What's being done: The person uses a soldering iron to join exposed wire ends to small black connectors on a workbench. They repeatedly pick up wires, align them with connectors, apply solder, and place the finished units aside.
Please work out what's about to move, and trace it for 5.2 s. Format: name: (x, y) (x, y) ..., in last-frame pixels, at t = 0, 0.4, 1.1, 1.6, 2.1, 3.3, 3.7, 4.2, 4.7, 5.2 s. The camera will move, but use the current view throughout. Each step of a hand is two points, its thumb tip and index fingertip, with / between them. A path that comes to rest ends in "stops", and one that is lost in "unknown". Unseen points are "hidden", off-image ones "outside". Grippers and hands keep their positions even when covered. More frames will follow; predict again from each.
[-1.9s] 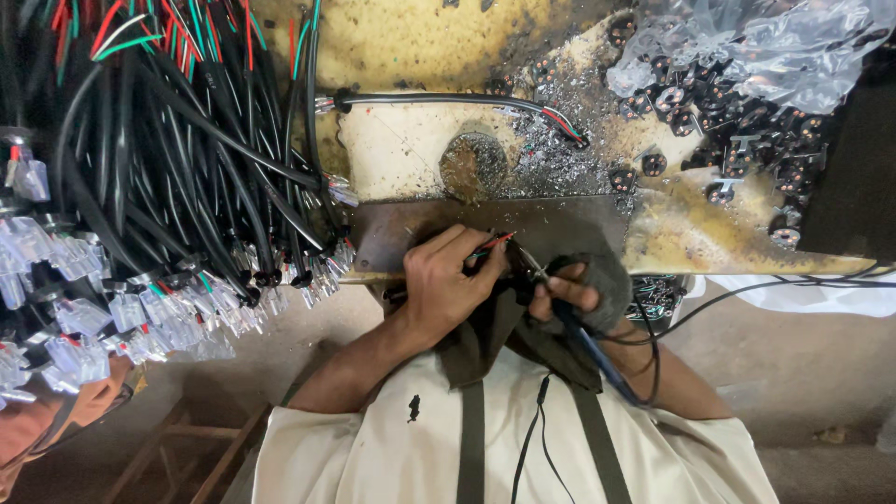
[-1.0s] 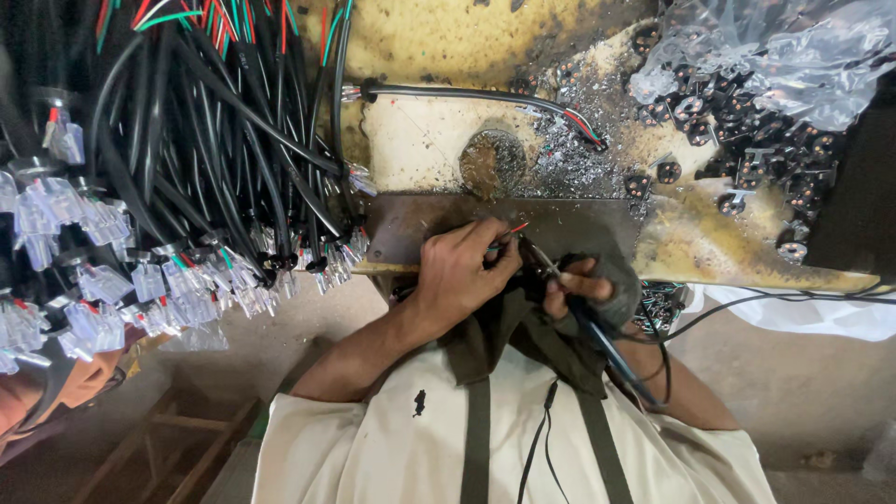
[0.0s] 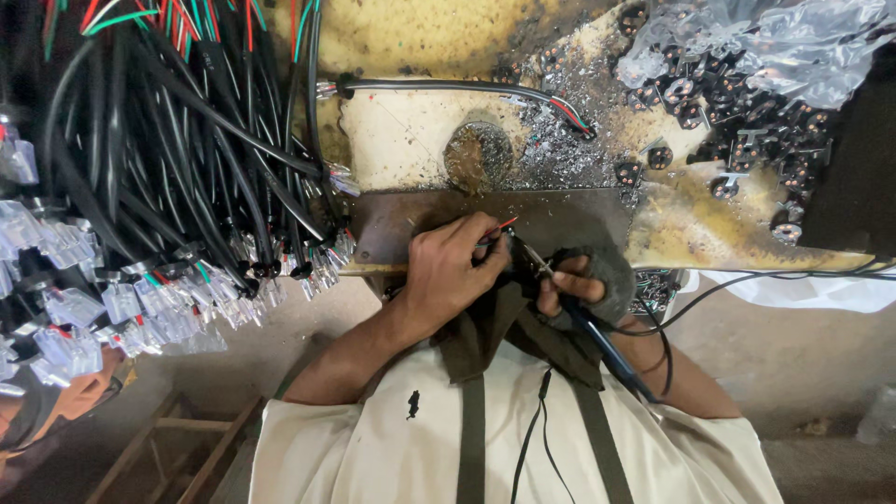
blue soldering iron: (584, 321) (602, 306) (544, 283) (533, 278) (537, 278) (582, 262) (565, 272) (564, 280) (535, 288) (551, 287)
black cable with clear plug: (483, 244) (484, 242) (484, 244) (478, 245) (477, 241) (454, 257) (422, 225) (426, 233) (455, 268) (467, 255)
small round black connector: (508, 235) (508, 235) hidden hidden hidden hidden (464, 215) (467, 230) (478, 232) (488, 235)
left hand: (503, 239)/(492, 232) (502, 238)/(492, 233) (503, 238)/(492, 232) (500, 248)/(492, 219) (498, 238)/(491, 217) (491, 249)/(484, 242) (449, 207)/(443, 207) (457, 215)/(446, 219) (491, 261)/(488, 255) (489, 241)/(478, 239)
right hand: (552, 274)/(566, 274) (555, 264)/(572, 264) (541, 293)/(513, 273) (500, 257)/(510, 258) (507, 252)/(506, 251) (508, 238)/(554, 215) (500, 241)/(543, 227) (497, 253)/(509, 248) (509, 255)/(516, 253) (517, 261)/(542, 234)

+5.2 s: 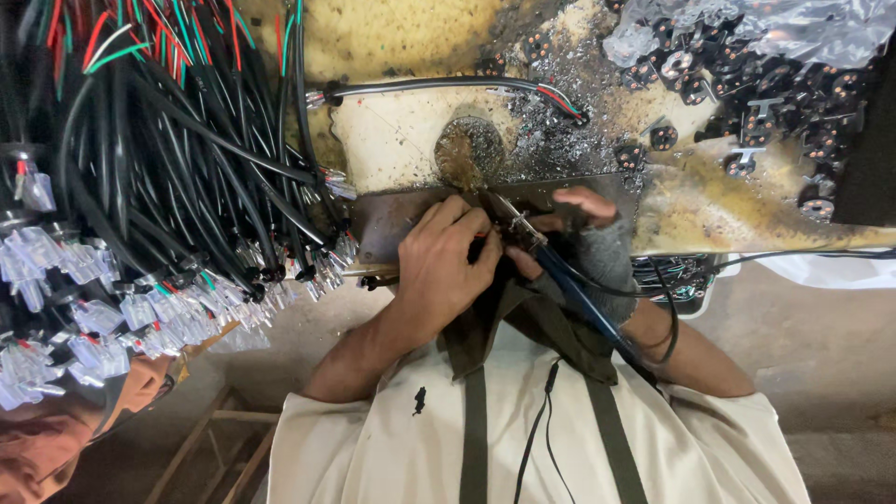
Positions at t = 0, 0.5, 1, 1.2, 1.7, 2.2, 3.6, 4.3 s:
blue soldering iron: (563, 277) (600, 306) (607, 307) (617, 306) (605, 313) (612, 313) (658, 166) (623, 233)
black cable with clear plug: (473, 249) (481, 250) (484, 248) (484, 248) (483, 248) (483, 248) (481, 237) (487, 231)
small round black connector: (493, 228) (504, 230) (506, 228) (505, 230) (505, 229) (505, 229) (505, 222) (510, 217)
right hand: (528, 252)/(552, 224) (556, 267)/(565, 264) (564, 272)/(572, 270) (564, 268)/(577, 261) (570, 271)/(578, 271) (573, 272)/(574, 275) (673, 92)/(669, 96) (606, 198)/(597, 189)

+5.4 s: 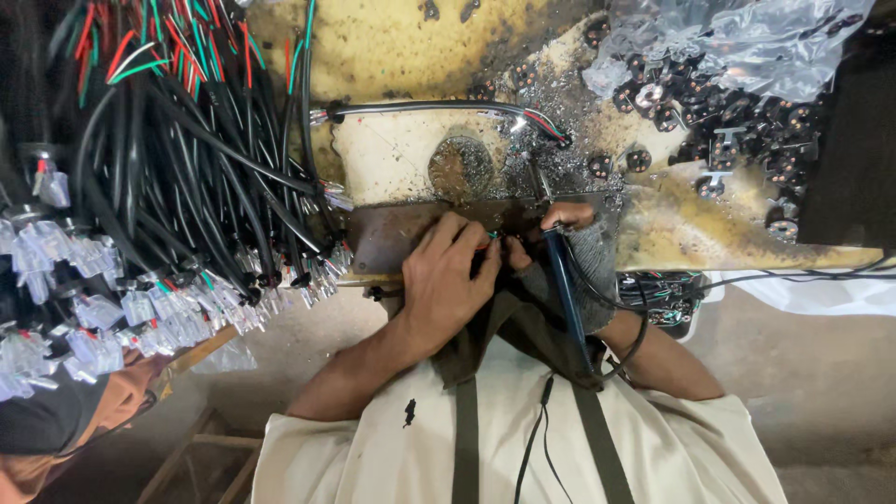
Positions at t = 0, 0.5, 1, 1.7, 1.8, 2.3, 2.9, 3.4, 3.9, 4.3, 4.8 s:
blue soldering iron: (560, 266) (553, 261) (545, 263) (543, 261) (545, 259) (544, 268) (609, 270) (606, 266) (585, 289) (599, 272) (594, 277)
black cable with clear plug: (477, 256) (336, 118) hidden hidden hidden hidden hidden hidden hidden hidden hidden
black cable with clear plug: (440, 104) (440, 104) outside hidden hidden hidden hidden hidden hidden hidden hidden
black cable with clear plug: (307, 133) hidden hidden (290, 96) (291, 89) outside (462, 284) (473, 267) (463, 260) (466, 264) (468, 269)
black cable with clear plug: (224, 146) hidden hidden (207, 114) (205, 113) (166, 124) (248, 121) stops
small round black connector: (497, 237) (487, 4) hidden hidden hidden hidden hidden hidden hidden hidden hidden
left hand: (495, 246)/(481, 244) (363, 176)/(377, 125) (280, 47)/outside (308, 158)/(300, 159) (306, 147)/(298, 149) (105, 150)/(111, 136) (488, 296)/(475, 280) (509, 251)/(503, 238) (500, 244)/(498, 245) (503, 248)/(495, 231) (503, 257)/(495, 242)
right hand: (514, 239)/(550, 220) (501, 228)/(539, 208) (500, 224)/(531, 214) (499, 225)/(529, 217) (502, 227)/(533, 217) (503, 226)/(533, 219) (544, 241)/(592, 221) (531, 241)/(582, 218) (527, 260)/(539, 247) (522, 256)/(537, 237) (523, 248)/(567, 229)

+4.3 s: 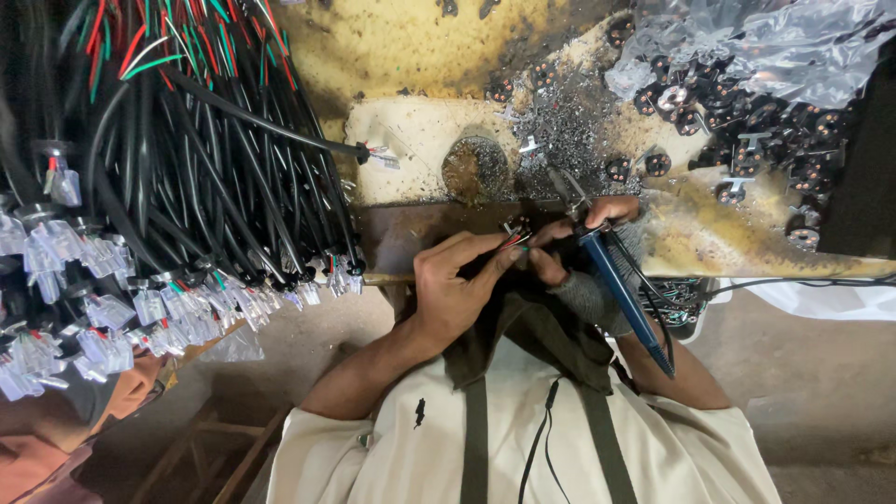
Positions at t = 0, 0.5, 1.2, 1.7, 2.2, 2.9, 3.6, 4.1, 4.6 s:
blue soldering iron: (610, 276) (605, 280) (578, 284) (596, 305) (587, 336) (596, 339) (598, 340) (587, 274) (590, 278)
black cable with clear plug: (476, 265) (478, 270) (431, 231) (474, 271) (484, 268) (491, 269) (494, 266) (490, 262) (487, 257)
left hand: (515, 250)/(506, 233) (514, 259)/(506, 243) (455, 208)/(443, 206) (503, 254)/(494, 244) (509, 252)/(496, 246) (513, 256)/(501, 249) (515, 253)/(501, 249) (510, 252)/(496, 243) (500, 252)/(500, 237)
right hand: (532, 257)/(548, 238) (533, 249)/(578, 231) (536, 256)/(548, 247) (556, 271)/(582, 259) (560, 293)/(573, 296) (571, 292)/(583, 297) (577, 293)/(589, 295) (533, 243)/(565, 237) (526, 246)/(558, 230)

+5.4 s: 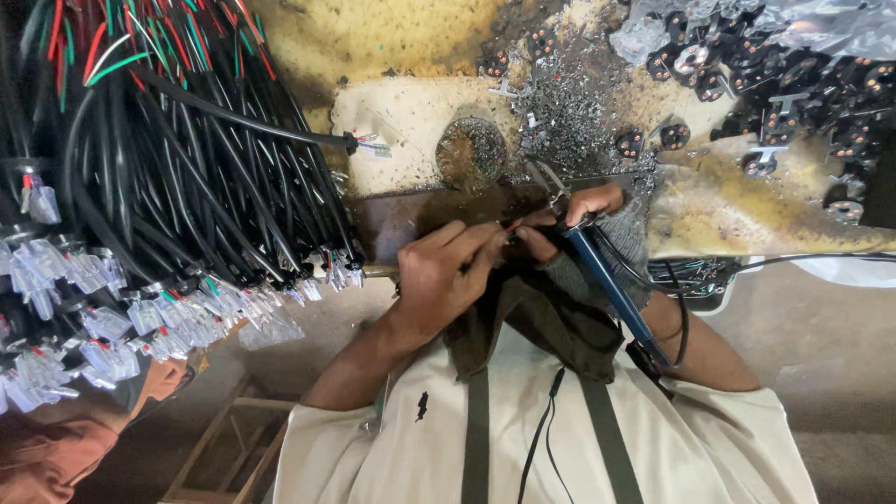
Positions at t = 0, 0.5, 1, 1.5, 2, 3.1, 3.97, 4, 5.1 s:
blue soldering iron: (594, 266) (589, 268) (560, 282) (573, 280) (604, 317) (617, 329) (618, 309) (631, 308) (612, 267)
black cable with clear plug: (476, 255) (431, 216) (473, 269) (479, 257) (485, 257) (495, 254) (491, 253) (491, 253) (497, 239)
small round black connector: (481, 211) (461, 204) (473, 214) (487, 223) (500, 233) (499, 234) (500, 231) (501, 231) (507, 227)
left hand: (495, 233)/(492, 225) (454, 191)/(442, 199) (493, 244)/(489, 240) (493, 249)/(489, 238) (504, 243)/(489, 241) (510, 247)/(495, 237) (505, 240)/(492, 233) (506, 240)/(492, 233) (512, 227)/(496, 223)
right hand: (504, 217)/(502, 208) (525, 235)/(536, 223) (538, 234)/(538, 251) (531, 259)/(541, 259) (553, 277)/(570, 275) (582, 281)/(596, 279) (574, 276)/(586, 275) (576, 263)/(586, 266) (595, 212)/(600, 215)

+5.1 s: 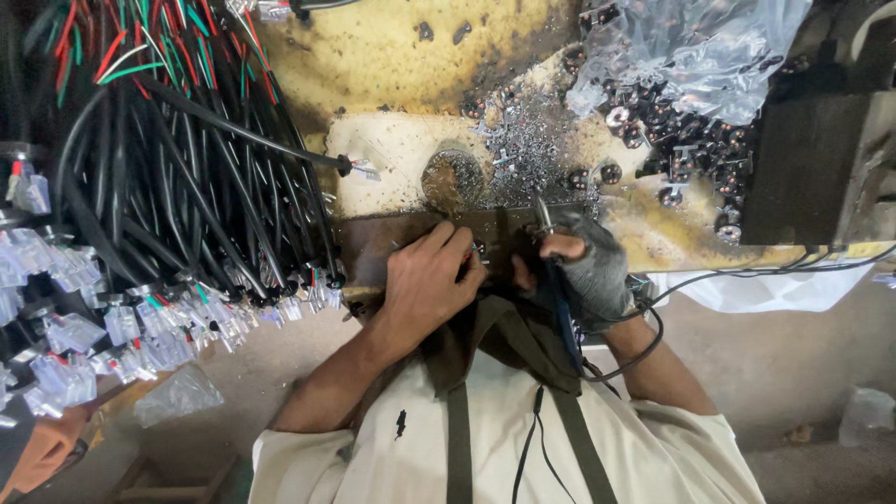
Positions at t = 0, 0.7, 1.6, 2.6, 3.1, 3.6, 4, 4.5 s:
blue soldering iron: (561, 291) (574, 258) (534, 287) (558, 272) (570, 274) (572, 268) (564, 282) (560, 289)
black cable with clear plug: (463, 266) (474, 261) (450, 271) (364, 42) stops
black cable with clear plug: (241, 133) (241, 133) (241, 133) (346, 259) (450, 288) (463, 272) (447, 276) (441, 279)
left hand: (476, 256)/(462, 252) (485, 251)/(473, 245) (469, 261)/(444, 244) (355, 265)/(363, 228) (478, 291)/(463, 284) (471, 269)/(481, 252) (472, 265)/(466, 256) (463, 259)/(459, 251)
right hand: (544, 244)/(549, 247) (542, 232)/(557, 194) (488, 252)/(522, 230) (512, 238)/(541, 222) (506, 252)/(540, 230) (504, 246)/(539, 219) (496, 260)/(521, 237) (495, 260)/(533, 239)

